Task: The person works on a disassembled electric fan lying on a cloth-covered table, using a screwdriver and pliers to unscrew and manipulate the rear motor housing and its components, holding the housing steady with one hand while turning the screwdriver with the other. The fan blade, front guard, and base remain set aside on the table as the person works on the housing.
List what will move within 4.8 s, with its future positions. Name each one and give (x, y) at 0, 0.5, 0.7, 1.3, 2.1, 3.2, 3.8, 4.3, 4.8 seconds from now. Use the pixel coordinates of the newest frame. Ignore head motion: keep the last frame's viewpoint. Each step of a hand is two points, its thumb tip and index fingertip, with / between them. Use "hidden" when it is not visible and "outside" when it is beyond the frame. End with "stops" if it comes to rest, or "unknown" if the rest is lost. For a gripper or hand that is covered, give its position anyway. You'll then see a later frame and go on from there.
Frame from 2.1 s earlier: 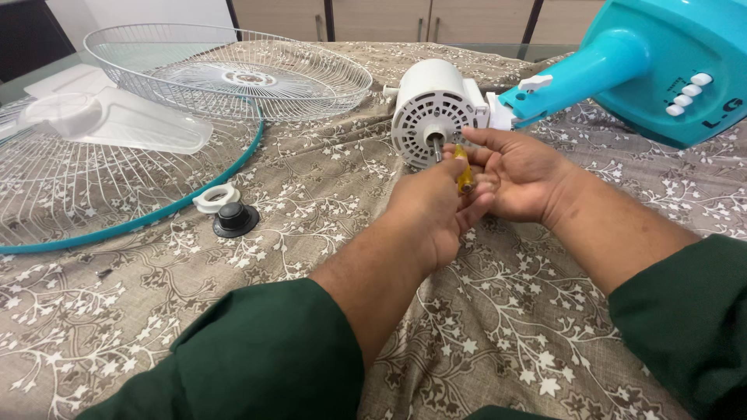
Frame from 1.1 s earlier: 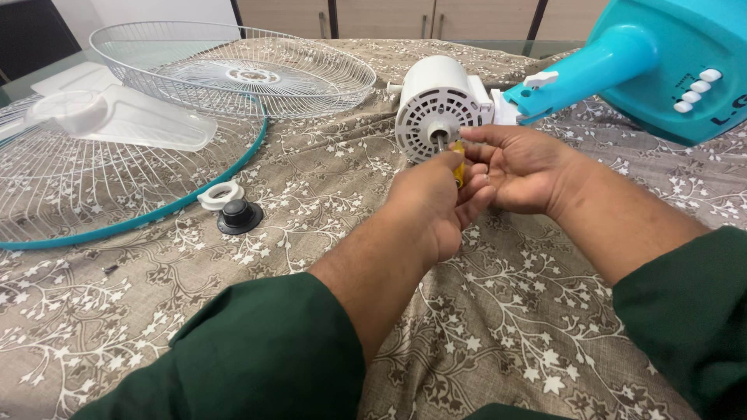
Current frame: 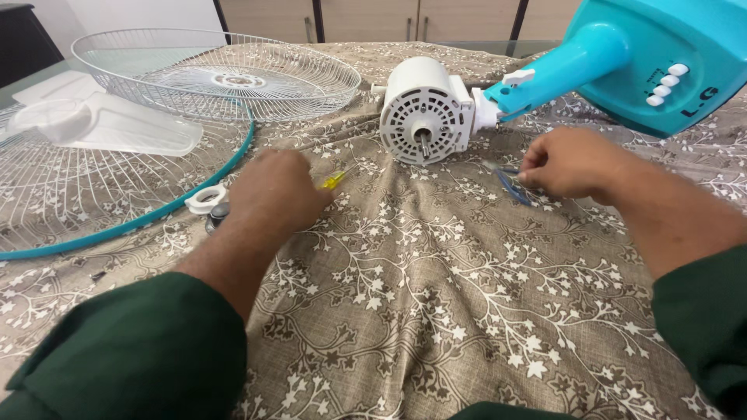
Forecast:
yellow screwdriver: (330, 183) (314, 189) stops
blue-handled pliers: (509, 180) (454, 146) (450, 143) (437, 143) stops
left hand: (334, 197)/(306, 183) (463, 160)/(478, 171) (446, 167)/(458, 171) (429, 164)/(441, 170) (441, 158)/(454, 172) (440, 163)/(455, 176) (430, 159)/(445, 169) (431, 160)/(445, 169) (428, 163)/(438, 167)
right hand: (522, 183)/(528, 180) (471, 152)/(484, 148) (471, 149)/(480, 151) (461, 151)/(469, 152) (457, 145)/(455, 152) (451, 145)/(439, 158) (457, 140)/(449, 153) (456, 143)/(448, 155) (453, 140)/(442, 152)

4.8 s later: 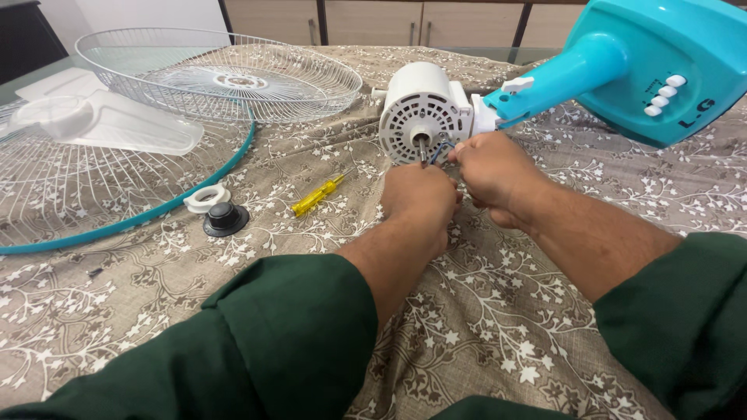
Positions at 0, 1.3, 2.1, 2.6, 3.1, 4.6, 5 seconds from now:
blue-handled pliers: (444, 148) (457, 137) (487, 169) (503, 186) hidden hidden (528, 200)
left hand: (434, 171)/(444, 175) (451, 124)/(462, 172) (456, 139)/(495, 149) (464, 168)/(455, 194) (391, 158)/(377, 167) stops
right hand: (459, 148)/(448, 160) (465, 141)/(464, 160) (463, 160)/(468, 162) (509, 180)/(525, 187) (438, 148)/(454, 139) (443, 147)/(446, 144) (489, 176)/(502, 166)

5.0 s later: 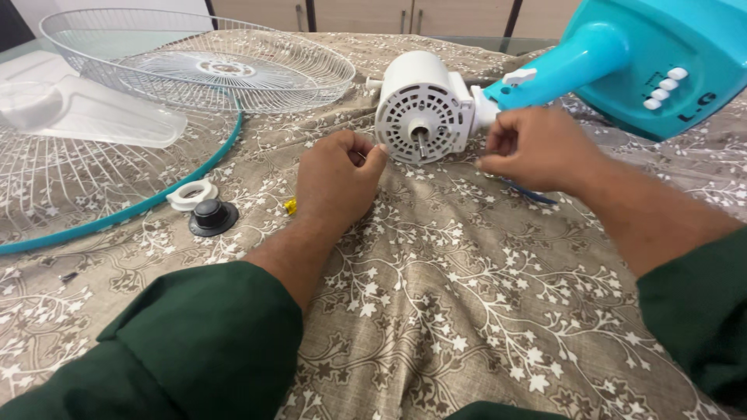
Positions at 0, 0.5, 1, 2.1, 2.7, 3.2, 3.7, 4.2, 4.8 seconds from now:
blue-handled pliers: (525, 192) (534, 203) (469, 176) (447, 141) (450, 142) (451, 149) (449, 160) (301, 198) (209, 243)
left hand: (384, 150)/(371, 158) (409, 153)/(409, 164) (478, 172)/(473, 196) (436, 166)/(451, 175) (432, 161)/(437, 180) (432, 152)/(439, 176) (433, 180)/(432, 211) (260, 174)/(263, 197) (155, 216)/(158, 227)
right hand: (485, 168)/(498, 157) (511, 203)/(518, 199) (456, 148)/(454, 158) (467, 134)/(454, 135) (464, 129)/(444, 150) (458, 137)/(434, 146) (459, 149)/(430, 161) (323, 174)/(296, 196) (237, 208)/(212, 234)

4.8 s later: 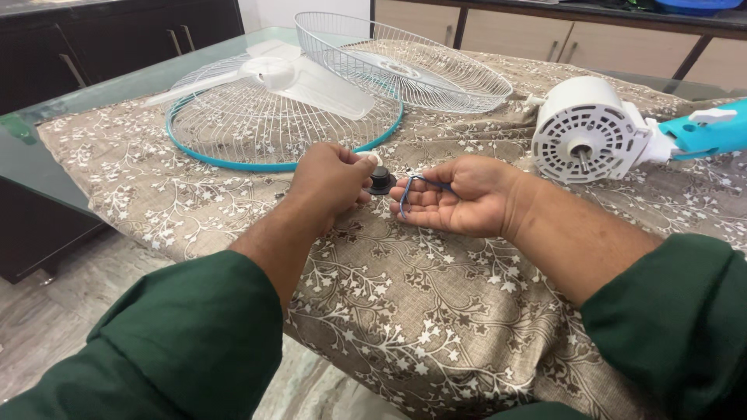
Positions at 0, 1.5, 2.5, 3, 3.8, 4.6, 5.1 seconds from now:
yellow screwdriver: (452, 179) (452, 179) (481, 155) (564, 166) (574, 161) (599, 151) (602, 150)
blue-handled pliers: (417, 187) (473, 188) outside outside stops
left hand: (374, 158)/(367, 169) (456, 208)/(447, 188) (501, 169)/(488, 169) (593, 155)/(585, 174) (602, 152)/(594, 168) (607, 154)/(589, 172) (598, 151)/(591, 170)
right hand: (429, 169)/(404, 185) (466, 177)/(445, 189) (735, 240)/outside (616, 167)/(586, 181) (616, 165)/(597, 176) (629, 141)/(624, 153) (627, 132)/(631, 150)

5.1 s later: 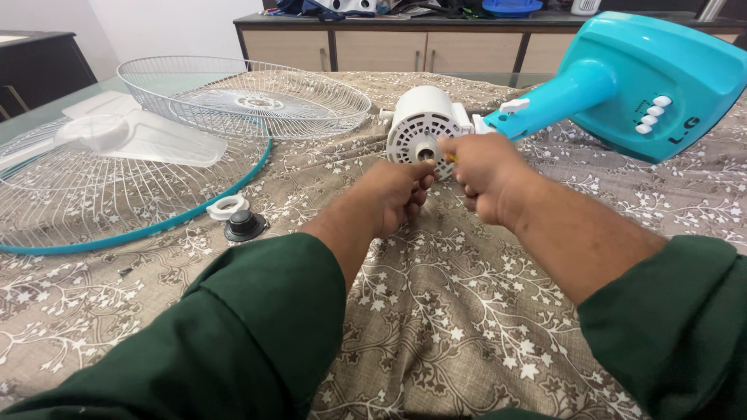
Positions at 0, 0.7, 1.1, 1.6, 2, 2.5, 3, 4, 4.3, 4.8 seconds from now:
yellow screwdriver: (449, 155) (459, 162) (456, 168) (422, 164) (411, 161) (408, 163) (447, 186) (493, 169) (486, 167) (484, 166)
teal fan body with white motor housing: (427, 126) (427, 126) (427, 126) (427, 126) (432, 142) (431, 142) (437, 139) (451, 131) (446, 134) (443, 137)
left hand: (432, 162)/(430, 180) (434, 166)/(435, 184) (431, 153)/(412, 159) (451, 179)/(411, 160) (419, 168)/(394, 171) (405, 157)/(411, 177) (449, 170)/(456, 189) (428, 167)/(435, 80) (419, 165)/(436, 94) (420, 171)/(429, 107)
right hand: (444, 144)/(451, 159) (458, 149)/(455, 167) (453, 156)/(447, 169) (437, 146)/(433, 168) (487, 183)/(466, 118) (474, 182)/(472, 129) (468, 157)/(460, 116) (489, 143)/(473, 172) (483, 155)/(471, 166) (481, 153)/(468, 164)

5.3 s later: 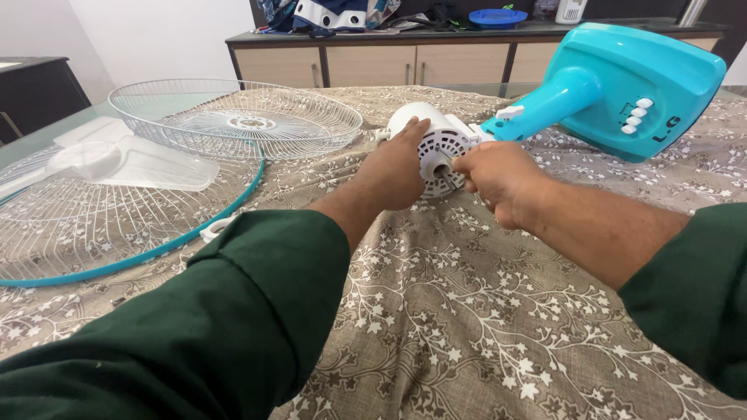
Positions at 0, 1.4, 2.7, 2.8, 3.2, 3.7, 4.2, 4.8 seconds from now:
yellow screwdriver: (459, 165) (467, 185) (463, 170) (461, 170) (459, 160) (474, 168) (465, 163) (471, 156)
left hand: (410, 179)/(420, 120) (463, 221)/(412, 126) (468, 200)/(415, 122) (469, 203)/(418, 123) (460, 209)/(414, 122) (407, 189)/(425, 108) (419, 171)/(435, 111) (413, 168)/(439, 118)
right hand: (455, 163)/(460, 171) (444, 155)/(447, 168) (463, 157)/(464, 165) (459, 155)/(453, 164) (460, 172)/(472, 168) (468, 154)/(469, 174) (466, 155)/(468, 167) (463, 162)/(472, 160)

